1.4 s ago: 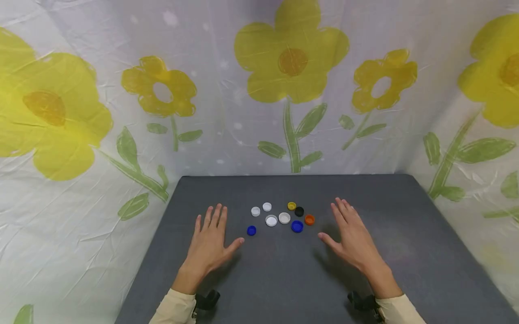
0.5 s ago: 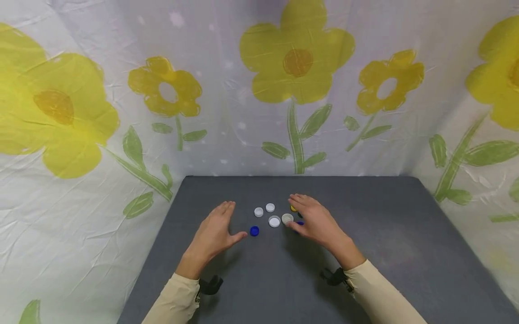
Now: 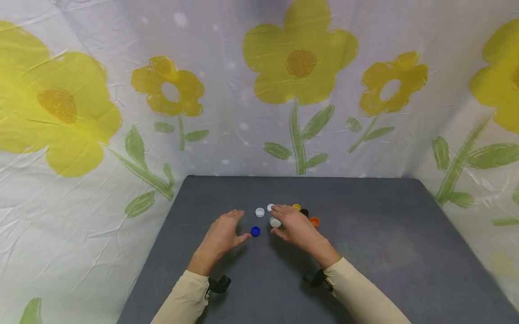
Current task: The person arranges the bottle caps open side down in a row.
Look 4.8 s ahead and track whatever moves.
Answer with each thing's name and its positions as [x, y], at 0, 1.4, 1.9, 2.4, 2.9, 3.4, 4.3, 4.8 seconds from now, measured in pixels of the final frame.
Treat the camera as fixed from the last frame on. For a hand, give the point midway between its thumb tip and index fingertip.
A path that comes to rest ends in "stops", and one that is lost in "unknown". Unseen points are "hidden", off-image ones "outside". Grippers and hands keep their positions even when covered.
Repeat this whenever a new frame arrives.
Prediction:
small blue bottle cap: [255, 231] [256, 230] [258, 230] [259, 236] [257, 236] [256, 243] [243, 270] [243, 276]
left hand: [243, 223] [250, 229] [252, 229] [256, 234] [251, 235] [250, 242] [237, 269] [237, 275]
right hand: [266, 220] [253, 228] [253, 228] [256, 234] [257, 236] [253, 243] [240, 269] [240, 275]

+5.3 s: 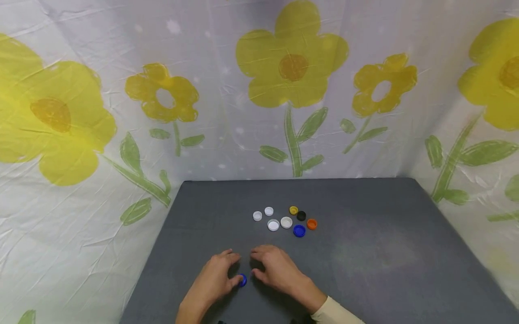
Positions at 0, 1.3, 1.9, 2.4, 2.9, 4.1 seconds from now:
large white bottle cap: [273, 225] [273, 225] [274, 226] [274, 225] [274, 223] [272, 241]
left hand: [237, 266] [261, 227] [263, 226] [264, 224] [264, 224] [264, 239]
right hand: [247, 261] [272, 223] [273, 227] [271, 225] [270, 224] [268, 241]

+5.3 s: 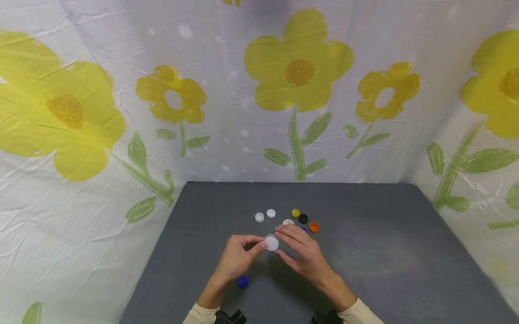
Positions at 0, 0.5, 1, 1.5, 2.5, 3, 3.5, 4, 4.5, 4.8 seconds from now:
large white bottle cap: [272, 243] [273, 245] [267, 261] [264, 276] [265, 285] stops
left hand: [264, 242] [263, 242] [260, 261] [255, 277] [252, 275] [259, 236] [273, 223] [278, 224] stops
right hand: [270, 242] [272, 245] [265, 260] [262, 276] [265, 278] [284, 237] [290, 221] stops

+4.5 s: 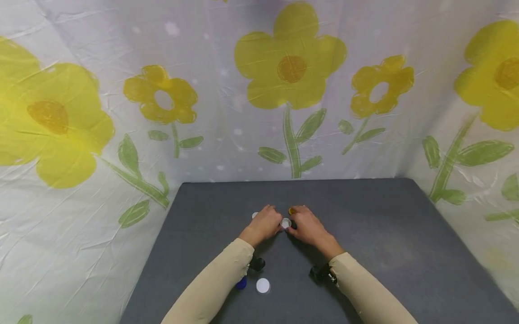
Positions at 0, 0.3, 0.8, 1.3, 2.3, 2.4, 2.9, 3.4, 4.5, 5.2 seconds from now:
large white bottle cap: [285, 223] [286, 222] [287, 220] [286, 219] [284, 229] [284, 228] [282, 229] [284, 234] [289, 273] [285, 285]
left hand: [276, 225] [276, 223] [277, 222] [277, 220] [276, 228] [276, 227] [274, 227] [275, 232] [281, 275] [275, 287]
right hand: [284, 224] [284, 223] [284, 220] [283, 219] [281, 230] [281, 229] [283, 231] [283, 235] [288, 274] [283, 286]

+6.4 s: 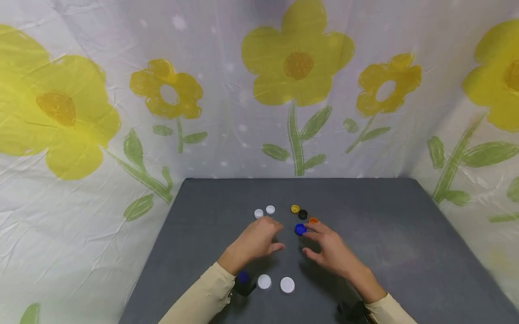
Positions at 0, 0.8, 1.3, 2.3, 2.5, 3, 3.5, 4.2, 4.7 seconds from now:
left hand: [278, 238] [291, 229] [291, 233] [294, 232] [294, 230] [293, 230] [293, 234] [286, 228] [287, 229]
right hand: [298, 242] [302, 226] [299, 229] [298, 230] stops

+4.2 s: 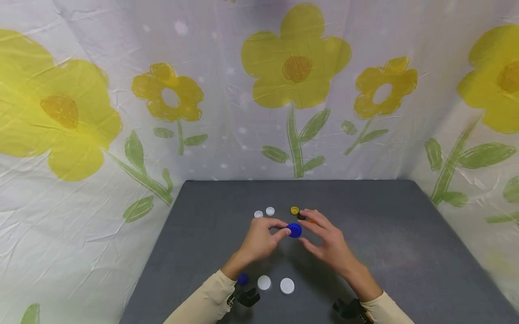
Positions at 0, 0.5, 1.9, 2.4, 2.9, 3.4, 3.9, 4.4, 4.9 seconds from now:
large blue bottle cap: [294, 230] [296, 233] [312, 283] [311, 289] stops
left hand: [285, 229] [287, 230] [301, 284] [300, 289] [288, 270] [268, 233] [250, 215] [248, 213] [248, 218]
right hand: [293, 231] [295, 234] [309, 283] [306, 288] [305, 268] [291, 235] [269, 216] [259, 214] [256, 215]

